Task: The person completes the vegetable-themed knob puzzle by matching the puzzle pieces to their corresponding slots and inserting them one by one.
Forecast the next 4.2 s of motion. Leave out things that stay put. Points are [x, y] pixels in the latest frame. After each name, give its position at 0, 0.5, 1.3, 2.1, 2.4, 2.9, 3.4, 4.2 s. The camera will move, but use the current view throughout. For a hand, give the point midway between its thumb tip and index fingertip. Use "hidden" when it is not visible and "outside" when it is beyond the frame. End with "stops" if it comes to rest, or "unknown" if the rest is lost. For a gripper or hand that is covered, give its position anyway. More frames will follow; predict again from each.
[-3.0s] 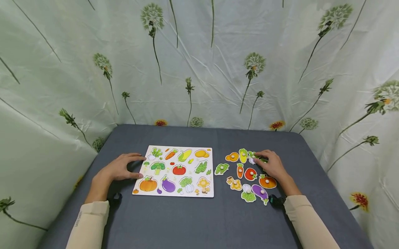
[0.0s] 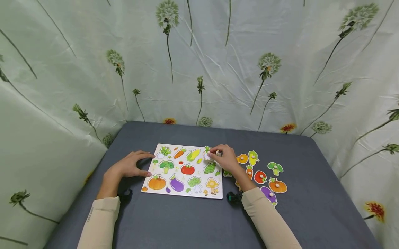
white radish puzzle piece with green leaves: [208, 153] [193, 154] [172, 151] [162, 152] stops
right hand: [207, 154] [192, 154] [170, 153] [160, 153] [160, 153] [160, 153] [166, 149] [196, 150]

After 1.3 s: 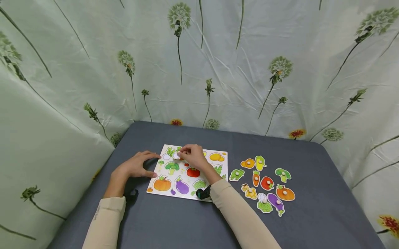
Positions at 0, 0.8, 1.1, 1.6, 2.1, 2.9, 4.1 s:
white radish puzzle piece with green leaves: [178, 153] [168, 153] stops
right hand: [176, 154] [167, 154] [166, 154] [166, 154] [173, 150] [202, 153] [251, 168]

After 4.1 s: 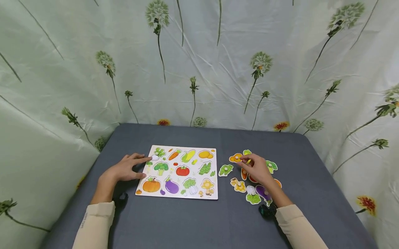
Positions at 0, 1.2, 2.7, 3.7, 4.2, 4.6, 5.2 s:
orange carrot puzzle piece: [244, 173] [244, 172] [234, 159] [211, 154] [199, 153] [191, 153] [180, 154]
right hand: [238, 163] [244, 175] [234, 160] [210, 155] [198, 153] [190, 154] [179, 155]

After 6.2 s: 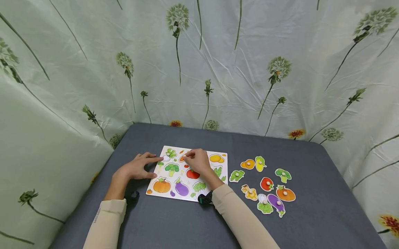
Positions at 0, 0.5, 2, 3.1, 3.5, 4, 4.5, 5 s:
yellow corn puzzle piece: [260, 163] [260, 163] [260, 163] [260, 163] [261, 164] [261, 165] [261, 162] [251, 159]
right hand: [181, 158] [181, 158] [230, 156] [259, 163] [261, 164] [262, 165] [261, 164] [251, 161]

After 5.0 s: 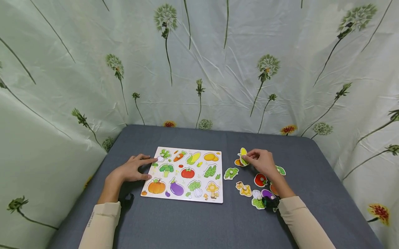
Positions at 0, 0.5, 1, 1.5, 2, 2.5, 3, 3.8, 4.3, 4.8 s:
yellow corn puzzle piece: [244, 156] [231, 155] [219, 154] [206, 156] [197, 157] [193, 159] stops
right hand: [244, 158] [230, 157] [218, 156] [204, 157] [195, 158] [191, 159] [191, 161] [196, 160] [212, 157] [225, 158]

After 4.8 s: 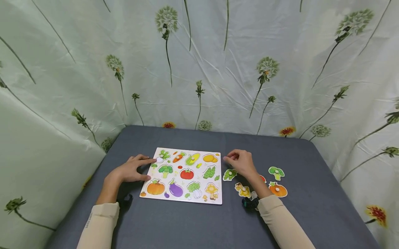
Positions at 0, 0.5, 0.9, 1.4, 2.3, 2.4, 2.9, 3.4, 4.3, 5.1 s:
golden potato puzzle piece: [241, 163] [241, 163] [241, 163] [241, 163] [241, 161] [241, 160] [234, 153] [223, 153] [211, 155] [209, 159]
right hand: [225, 159] [234, 161] [238, 162] [241, 163] [241, 162] [241, 161] [234, 155] [222, 154] [209, 156] [208, 158]

